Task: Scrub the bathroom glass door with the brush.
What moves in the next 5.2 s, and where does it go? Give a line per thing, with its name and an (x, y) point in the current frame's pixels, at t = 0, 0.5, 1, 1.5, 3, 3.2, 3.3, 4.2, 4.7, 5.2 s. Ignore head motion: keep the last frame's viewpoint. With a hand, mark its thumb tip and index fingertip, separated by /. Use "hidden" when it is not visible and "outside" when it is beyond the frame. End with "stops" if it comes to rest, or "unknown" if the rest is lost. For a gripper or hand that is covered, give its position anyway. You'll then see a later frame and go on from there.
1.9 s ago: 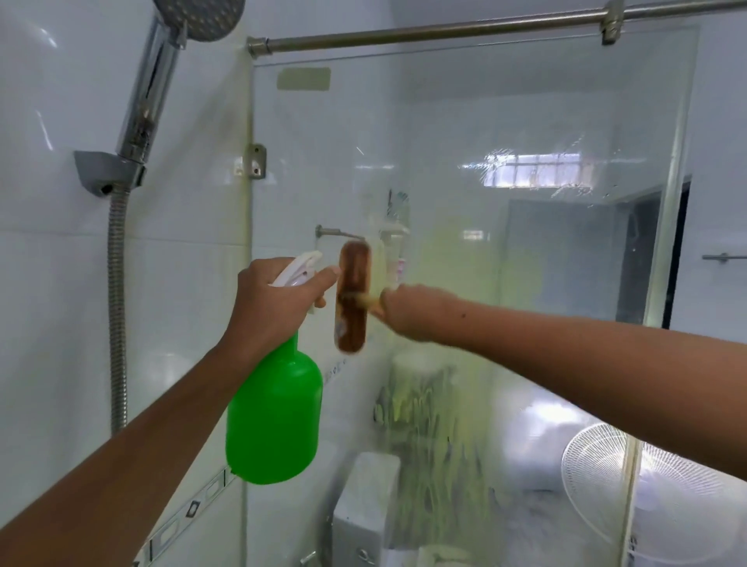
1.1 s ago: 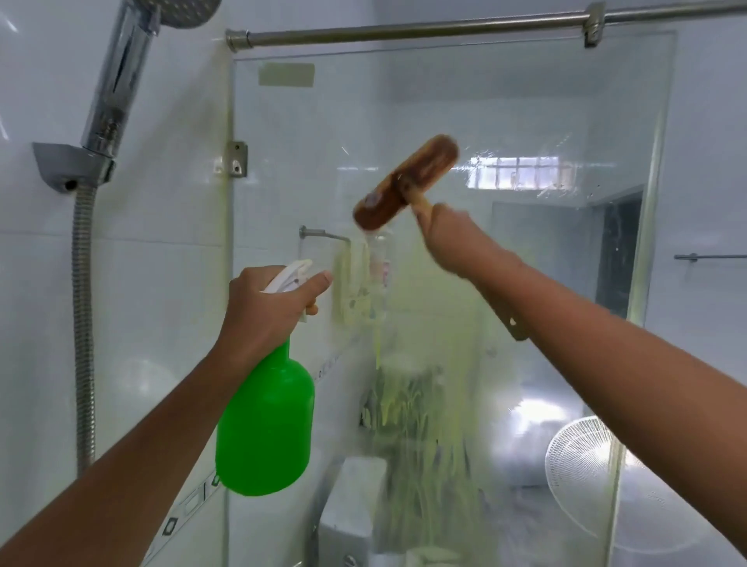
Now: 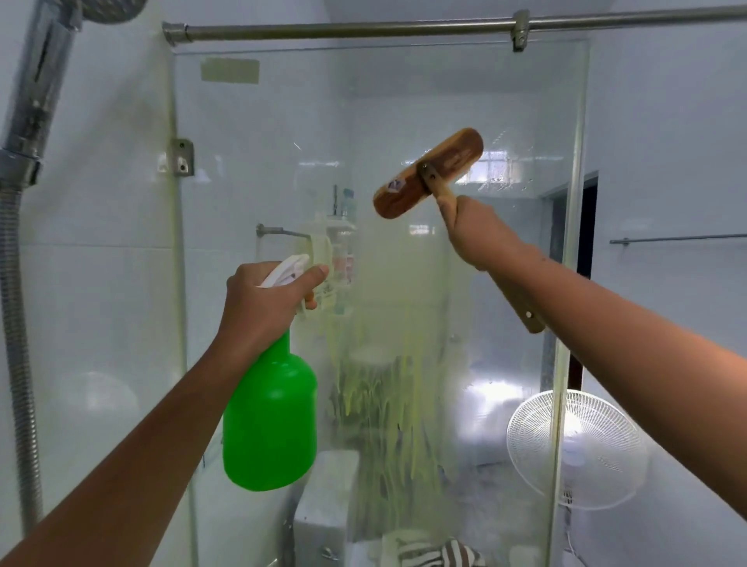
green spray bottle: (271, 403) (324, 407) (343, 415) (337, 411) (325, 429) (297, 432) (276, 422) (193, 386) (196, 404) (200, 419)
wooden scrub brush with yellow bristles: (432, 179) (439, 213) (469, 177) (440, 246) (363, 312) (370, 208) (391, 137) (277, 253) (323, 243) (321, 190)
left hand: (324, 263)/(318, 283) (379, 277)/(370, 291) (404, 290)/(390, 301) (386, 286)/(374, 305) (353, 304)/(342, 329) (328, 304)/(318, 327) (314, 296)/(304, 319) (249, 258)/(242, 277) (252, 279)/(246, 296) (254, 291)/(248, 307)
right hand: (439, 198)/(449, 221) (449, 229)/(451, 233) (472, 188)/(477, 220) (442, 263)/(441, 288) (376, 331)/(394, 341) (386, 229)/(387, 229) (403, 157)/(402, 162) (296, 258)/(315, 263) (324, 266)/(335, 290) (321, 204)/(329, 230)

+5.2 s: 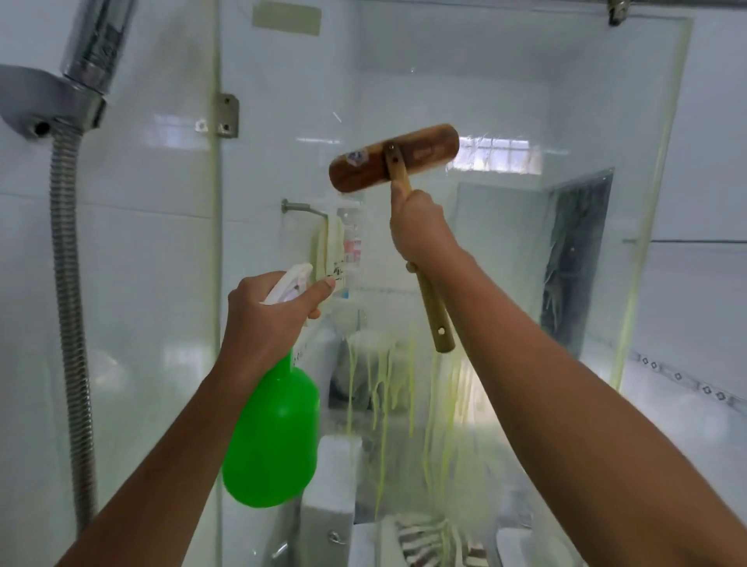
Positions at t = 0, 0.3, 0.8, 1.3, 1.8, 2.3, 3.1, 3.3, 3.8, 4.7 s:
green spray bottle: (273, 416) (272, 443) (363, 481) (453, 485) (443, 488) (435, 507) (423, 541) outside (429, 560) (445, 564)
wooden scrub brush with yellow bristles: (396, 164) (383, 339) (542, 222) (554, 218) (508, 345) (490, 405) (500, 335) (517, 265) (500, 344) (515, 455)
left hand: (330, 274)/(319, 291) (331, 301)/(321, 323) (434, 347)/(417, 371) (504, 359)/(465, 388) (483, 359)/(454, 380) (468, 363)/(452, 381) (463, 397)/(444, 411) (463, 420)/(448, 449) (462, 411)/(446, 438) (477, 415)/(462, 435)
right hand: (396, 180)/(397, 210) (382, 370)/(379, 391) (541, 237)/(525, 273) (559, 232)/(547, 266) (512, 366)/(499, 389) (491, 436)/(481, 457) (499, 360)/(488, 381) (518, 281)/(503, 309) (501, 369)/(491, 392) (519, 481)/(504, 504)

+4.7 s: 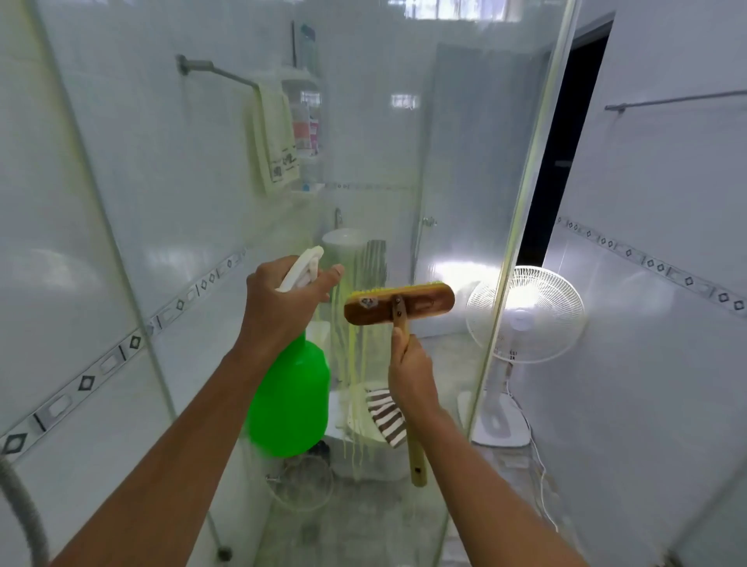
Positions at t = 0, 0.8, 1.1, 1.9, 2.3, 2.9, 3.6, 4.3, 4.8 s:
green spray bottle: (292, 383) (271, 371) (230, 383) (159, 351) (137, 334) (206, 390) (276, 452) (270, 458) (350, 428)
wooden scrub brush with yellow bristles: (399, 307) (371, 180) (334, 26) (220, 58) (222, 183) (253, 37) (289, 283) (323, 285) (414, 173)
left hand: (335, 263)/(324, 284) (312, 251)/(300, 272) (271, 250)/(261, 281) (179, 205)/(180, 238) (162, 181)/(161, 216) (241, 269)/(235, 289) (269, 317)/(268, 337) (277, 330)/(270, 348) (369, 327)/(351, 350)
right hand: (397, 328)/(387, 349) (369, 203)/(369, 229) (336, 45)/(345, 88) (250, 90)/(261, 102) (232, 203)/(263, 217) (257, 63)/(271, 105) (289, 310)/(298, 327) (318, 313)/(320, 333) (413, 202)/(407, 232)

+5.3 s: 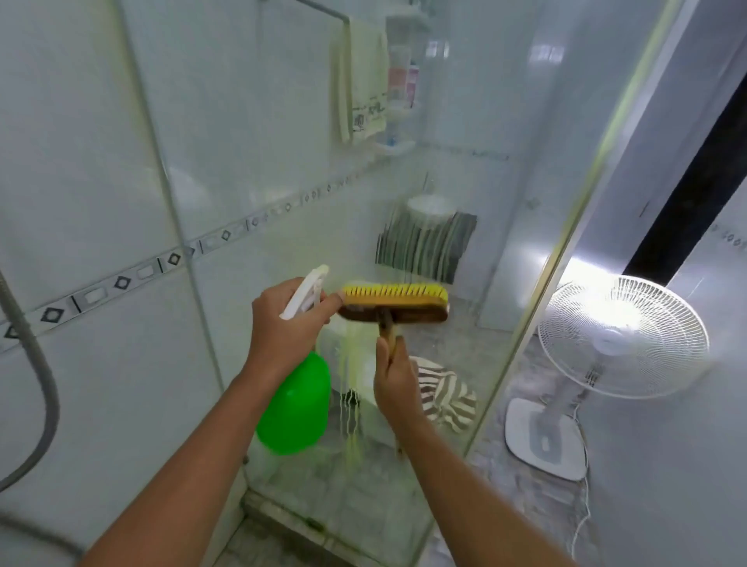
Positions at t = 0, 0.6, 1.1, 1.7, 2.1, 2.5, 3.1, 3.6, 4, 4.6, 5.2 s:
green spray bottle: (298, 390) (292, 390) (263, 452) (262, 432) (232, 411) (216, 412) (218, 414) (264, 426) (259, 450) (233, 443) (211, 444)
wooden scrub brush with yellow bristles: (391, 306) (387, 280) (360, 236) (346, 239) (321, 292) (288, 297) (327, 244) (379, 260) (401, 196) (350, 382) (332, 399)
left hand: (336, 294)/(323, 312) (332, 286)/(316, 302) (307, 349)/(290, 372) (298, 340)/(284, 365) (273, 318)/(256, 341) (253, 319)/(240, 336) (257, 330)/(244, 342) (311, 345)/(303, 358) (317, 366)/(308, 382) (276, 355)/(263, 374) (249, 356)/(241, 367)
right hand: (380, 338)/(380, 346) (376, 315)/(369, 327) (351, 267)/(351, 290) (351, 282)/(362, 290) (326, 325)/(343, 335) (297, 323)/(316, 328) (323, 287)/(327, 300) (368, 294)/(363, 309) (390, 235)/(380, 258) (339, 409)/(338, 422) (323, 425)/(333, 437)

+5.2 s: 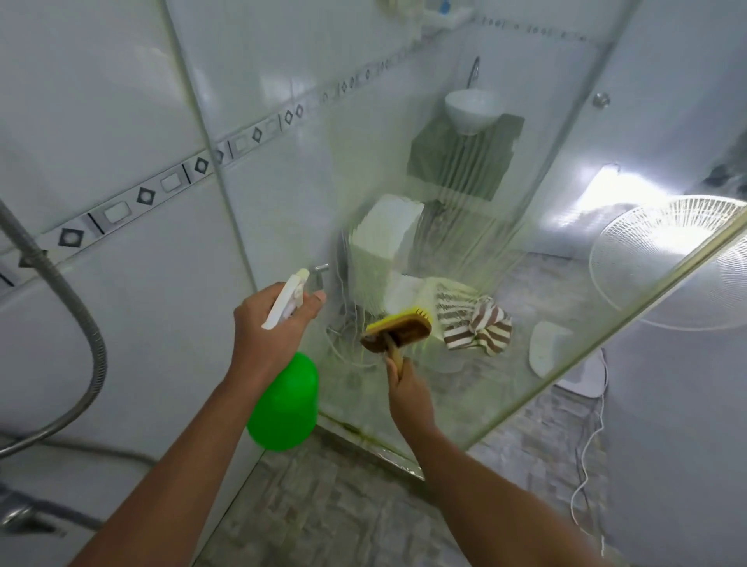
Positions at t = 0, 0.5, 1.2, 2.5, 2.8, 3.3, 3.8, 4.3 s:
green spray bottle: (286, 390) (289, 383) (347, 403) (325, 394) (297, 405) (265, 398) (294, 396) (385, 415)
wooden scrub brush with yellow bristles: (394, 332) (371, 248) (618, 39) (384, 304) (400, 342) (346, 245) (478, 175) (672, 126)
left hand: (318, 292)/(307, 304) (321, 284)/(311, 298) (419, 306)/(388, 328) (349, 320)/(335, 332) (325, 320)/(311, 334) (293, 297)/(279, 315) (345, 292)/(328, 307) (447, 327)/(422, 341)
right hand: (388, 360)/(395, 371) (368, 287)/(378, 297) (576, 110)/(544, 163) (379, 340)/(388, 348) (392, 368)/(399, 383) (339, 280)/(344, 297) (455, 213)/(431, 241) (643, 174)/(607, 231)

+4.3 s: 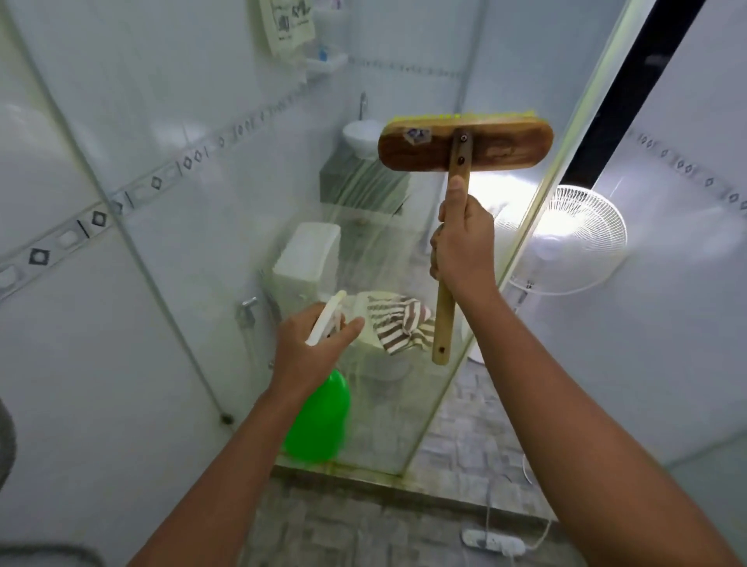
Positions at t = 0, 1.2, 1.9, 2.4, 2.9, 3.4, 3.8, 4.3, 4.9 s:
green spray bottle: (320, 408) (291, 393) (245, 367) (223, 362) (176, 380) (157, 406) (184, 408) (248, 368) (281, 342)
wooden scrub brush with yellow bristles: (465, 146) (382, 323) (341, 34) (332, 186) (259, 219) (254, 273) (294, 287) (355, 33) (365, 231)
left hand: (359, 320)/(341, 337) (308, 301)/(296, 312) (281, 242)/(264, 273) (241, 250)/(230, 277) (193, 275)/(180, 289) (168, 306)/(156, 322) (205, 313)/(193, 326) (293, 270)/(283, 285) (308, 249)/(295, 263)
right hand: (458, 179)/(448, 221) (379, 348)/(377, 358) (337, 86)/(335, 139) (326, 226)/(325, 248) (253, 251)/(258, 276) (254, 302)/(262, 317) (291, 317)/(297, 332) (351, 89)/(350, 137) (364, 265)/(361, 275)

